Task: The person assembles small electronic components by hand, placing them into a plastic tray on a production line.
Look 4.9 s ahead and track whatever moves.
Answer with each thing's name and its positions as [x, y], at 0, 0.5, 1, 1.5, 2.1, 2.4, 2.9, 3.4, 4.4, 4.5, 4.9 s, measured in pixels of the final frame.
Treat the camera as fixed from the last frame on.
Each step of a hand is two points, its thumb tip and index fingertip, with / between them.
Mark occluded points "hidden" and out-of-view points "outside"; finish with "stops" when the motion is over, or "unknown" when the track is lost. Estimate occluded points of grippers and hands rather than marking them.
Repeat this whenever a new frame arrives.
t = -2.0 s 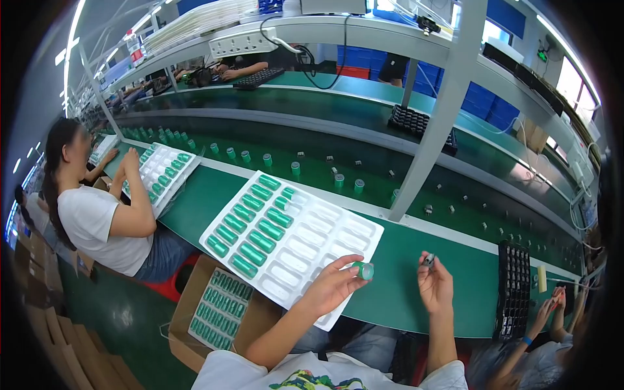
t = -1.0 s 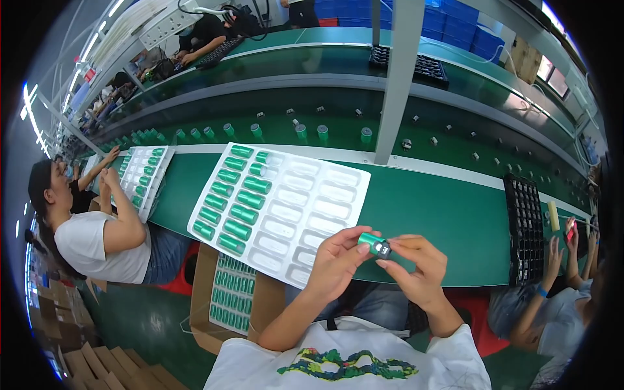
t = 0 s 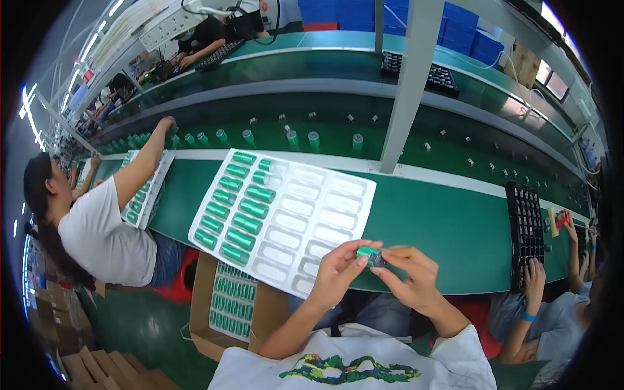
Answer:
green cylindrical shell: [367, 254] [366, 250] [363, 249] [427, 152] [409, 159] stops
green cylindrical shell: [253, 226] [253, 226] [253, 226] [265, 226] [281, 226] [291, 226] [347, 242] [362, 247] [361, 249] [362, 248] [364, 263]
small black and silver electronic module: hidden hidden hidden hidden [450, 158] [454, 157] [436, 219] [394, 253] [371, 253] [374, 250] hidden
left hand: [365, 258]/[371, 241] [377, 266]/[373, 236] [380, 259]/[379, 241] [264, 229]/[254, 212] [257, 223]/[251, 214] [289, 222]/[293, 213] [346, 243]/[353, 223] [351, 247]/[358, 228] [361, 246]/[372, 238] [364, 244]/[372, 235] [380, 259]/[383, 251]
right hand: [379, 271]/[387, 258] [380, 266]/[385, 256] [372, 266]/[378, 249] [422, 151]/[427, 144] [448, 163]/[451, 152] [452, 159]/[454, 152] [445, 219]/[431, 207] [389, 266]/[402, 246] [371, 265]/[378, 251] [374, 260]/[381, 247] [375, 269]/[378, 254]

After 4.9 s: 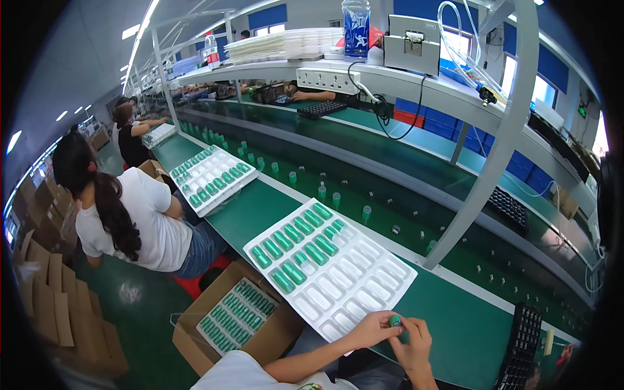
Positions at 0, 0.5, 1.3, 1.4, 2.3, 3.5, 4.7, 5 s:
green cylindrical shell: [396, 321] [459, 269] [456, 255] [372, 211] stops
green cylindrical shell: [288, 286] [288, 286] [285, 283] [283, 284] [281, 265] [391, 333] hidden hidden
small black and silver electronic module: hidden hidden hidden hidden [471, 283] [404, 338] hidden hidden
left hand: [401, 328]/[405, 323] [335, 305]/[336, 295] [288, 291]/[285, 285] [287, 291]/[284, 282] [271, 259]/[280, 255] [392, 333]/[397, 324] [292, 291]/[286, 273] [285, 283]/[278, 268]
right hand: [394, 334]/[404, 321] [454, 274]/[462, 267] [445, 259]/[454, 250] [457, 258]/[462, 245] [477, 285]/[472, 276] [400, 348]/[412, 336] [455, 251]/[461, 244] [457, 258]/[460, 247]

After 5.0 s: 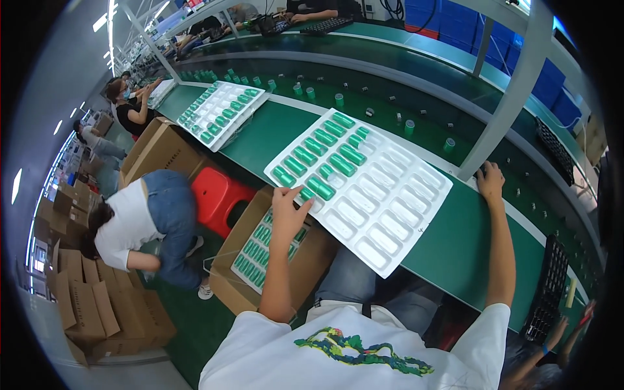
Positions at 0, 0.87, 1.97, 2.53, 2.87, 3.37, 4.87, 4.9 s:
green cylindrical shell: [305, 195] [429, 245] [424, 249] [415, 248] [509, 169] hidden [479, 140] [479, 140]
green cylindrical shell: [327, 192] [327, 192] [327, 192] [327, 192] [327, 192] [327, 186] [431, 243] [430, 244]
small black and silver electronic module: hidden [444, 256] [409, 266] hidden hidden hidden hidden hidden
left hand: [308, 201]/[299, 186] [413, 262]/[422, 243] [416, 274]/[423, 256] [414, 278]/[422, 268] [329, 200]/[319, 182] [331, 196]/[322, 178] [422, 242]/[430, 229] [421, 243]/[430, 230]
right hand: [483, 170]/[486, 159] [441, 263]/[452, 247] [415, 275]/[420, 261] [415, 275]/[415, 263] [508, 170]/[514, 164] [474, 162]/[476, 151] [433, 266]/[449, 255] [433, 266]/[448, 255]

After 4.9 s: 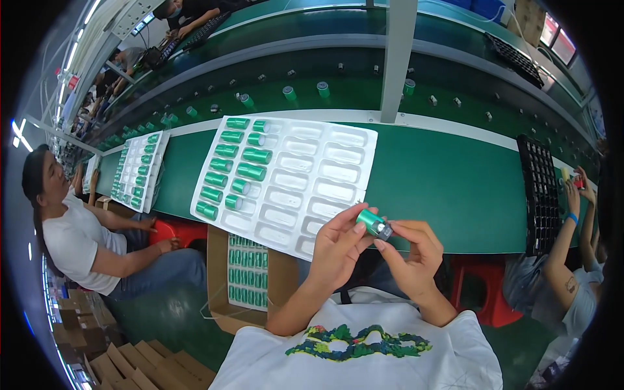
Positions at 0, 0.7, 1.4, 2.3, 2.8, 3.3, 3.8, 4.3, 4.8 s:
green cylindrical shell: [369, 220] [371, 220] [354, 237] [411, 84] hidden hidden hidden [343, 76] [343, 76]
green cylindrical shell: [233, 202] [233, 202] [233, 202] [232, 202] [303, 209] [361, 223] [357, 229] [342, 224] [464, 106]
small black and silver electronic module: hidden hidden hidden hidden [441, 107] [385, 224] [377, 229] hidden hidden
left hand: [358, 224]/[364, 203] [363, 227]/[368, 207] [371, 256]/[368, 221] [241, 202]/[231, 193] [300, 211]/[302, 188] [354, 223]/[362, 209] [361, 225]/[367, 218] [374, 237]/[376, 224] [255, 196]/[240, 183]
right hand: [383, 244]/[393, 227] [383, 241]/[392, 223] [376, 245]/[372, 236] [401, 97]/[408, 89] [446, 110]/[436, 101] [394, 233]/[394, 210] [384, 241]/[379, 223] [368, 244]/[365, 223] [456, 105]/[462, 98]

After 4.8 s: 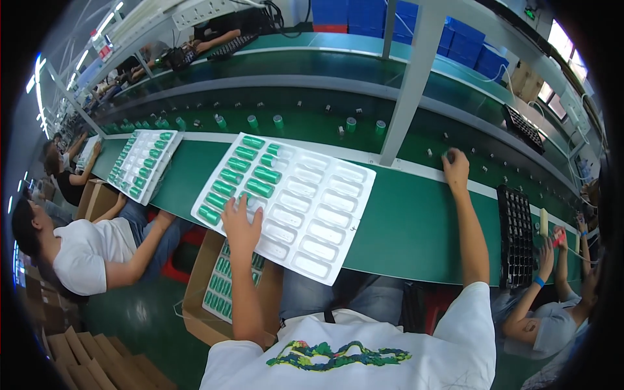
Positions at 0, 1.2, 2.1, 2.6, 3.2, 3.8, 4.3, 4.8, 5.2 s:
green cylindrical shell: [450, 156] [414, 143] stops
green cylindrical shell: [245, 198] [337, 224] [359, 232] [397, 183] [425, 147] stops
green cylindrical shell: [266, 191] [266, 191] [266, 191] [266, 191] [266, 191] [262, 188] [336, 209] [367, 207] [366, 210]
small black and silver electronic module: hidden [399, 225] [367, 251] hidden hidden hidden hidden hidden hidden
small black and silver electronic module: hidden hidden hidden hidden hidden [466, 159] [423, 172] [377, 212] [373, 214]
left hand: [258, 211]/[246, 197] [329, 232]/[335, 217] [369, 253]/[371, 240] [322, 228]/[317, 207] [268, 196]/[261, 185] [269, 193]/[264, 183] [327, 214]/[331, 199] [356, 213]/[355, 198] [361, 220]/[358, 205]
right hand: [444, 155]/[450, 149] [409, 220]/[400, 208] [368, 262]/[372, 243] [401, 200]/[410, 188] [447, 157]/[455, 142] [470, 157]/[466, 154] [433, 173]/[421, 160] [381, 223]/[384, 206] [377, 225]/[382, 210]

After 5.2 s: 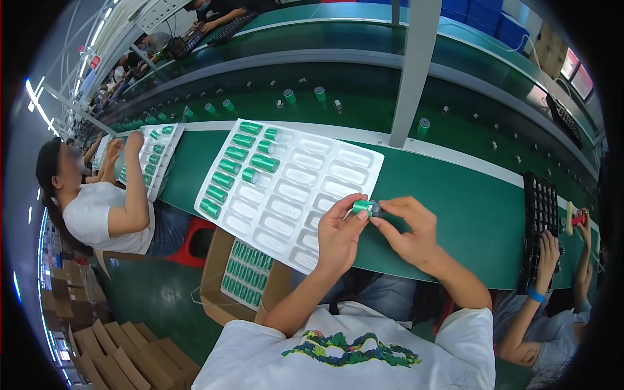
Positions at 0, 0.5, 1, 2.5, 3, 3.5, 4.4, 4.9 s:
green cylindrical shell: [363, 208] [358, 207] [361, 225] [407, 126] stops
green cylindrical shell: [250, 175] [250, 175] [250, 175] [314, 211] [325, 217] [333, 215] [343, 226] [346, 235]
small black and silver electronic module: hidden hidden hidden hidden [444, 139] [366, 212] [357, 231] hidden
left hand: [362, 215]/[360, 196] [366, 217]/[365, 195] [378, 233]/[377, 217] [307, 210]/[313, 195] [316, 217]/[327, 198] [327, 218]/[333, 199] [355, 231]/[355, 219] [362, 244]/[359, 231]
right hand: [379, 221]/[385, 205] [375, 226]/[380, 210] [370, 241]/[367, 224] [466, 132]/[469, 124] [453, 143]/[438, 130] [369, 223]/[369, 196] [362, 243]/[360, 229] [357, 247]/[356, 232]

